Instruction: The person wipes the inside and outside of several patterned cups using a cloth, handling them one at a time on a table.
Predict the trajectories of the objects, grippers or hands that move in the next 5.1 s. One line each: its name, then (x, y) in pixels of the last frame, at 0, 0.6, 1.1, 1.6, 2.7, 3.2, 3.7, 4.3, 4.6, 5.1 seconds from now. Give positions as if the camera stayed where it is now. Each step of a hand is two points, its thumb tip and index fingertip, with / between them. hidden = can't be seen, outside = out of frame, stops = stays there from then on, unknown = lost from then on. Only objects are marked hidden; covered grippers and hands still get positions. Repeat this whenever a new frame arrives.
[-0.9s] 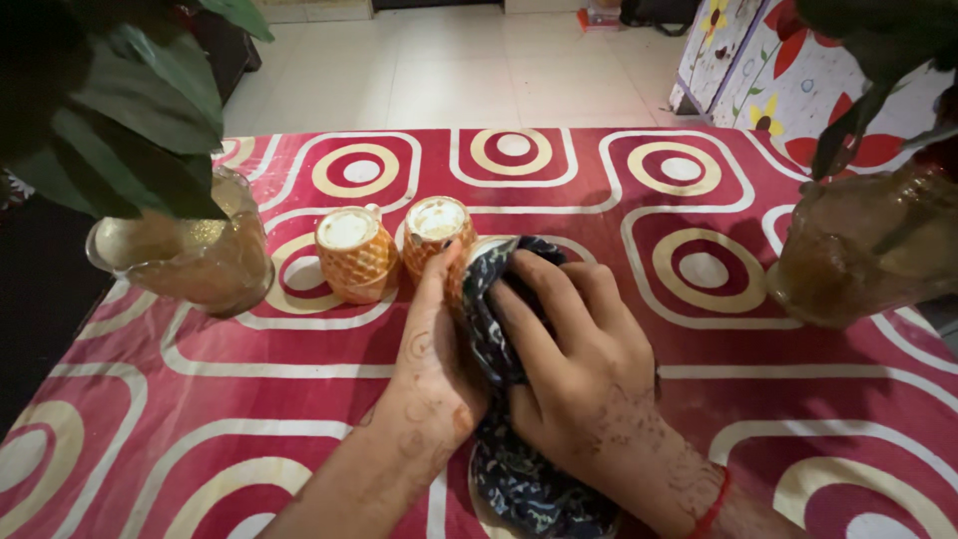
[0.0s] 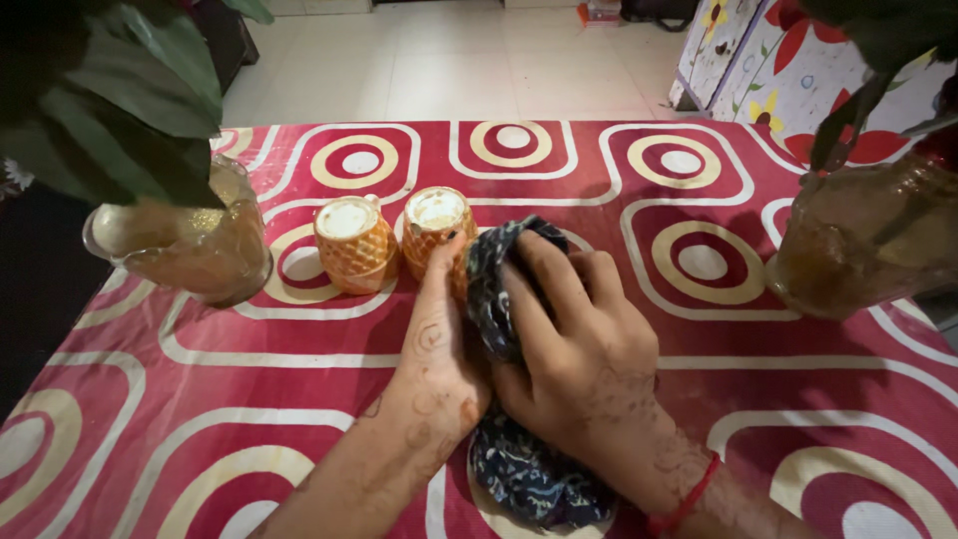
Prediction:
dark blue patterned cloth: (500, 338) (508, 351) (503, 341) (504, 341) (507, 345) (517, 348) (510, 339) (512, 342) (517, 342) (508, 345)
orange textured cup: (482, 273) (486, 271) (490, 266) (489, 270) (495, 266) (490, 269) (495, 267) (494, 272) (501, 271) (494, 275)
left hand: (450, 236)/(490, 243) (453, 232)/(494, 236) (462, 233)/(499, 243) (457, 232)/(497, 242) (465, 233)/(501, 245) (463, 238)/(503, 244) (465, 236)/(501, 244) (472, 237)/(502, 242) (475, 238)/(506, 249) (466, 240)/(498, 244)
right hand: (497, 336)/(508, 255) (523, 349)/(506, 277) (511, 336)/(525, 269) (512, 331)/(521, 250) (527, 332)/(536, 260) (529, 338)/(520, 270) (504, 338)/(536, 274) (517, 337)/(526, 255) (515, 337)/(544, 282) (531, 332)/(520, 265)

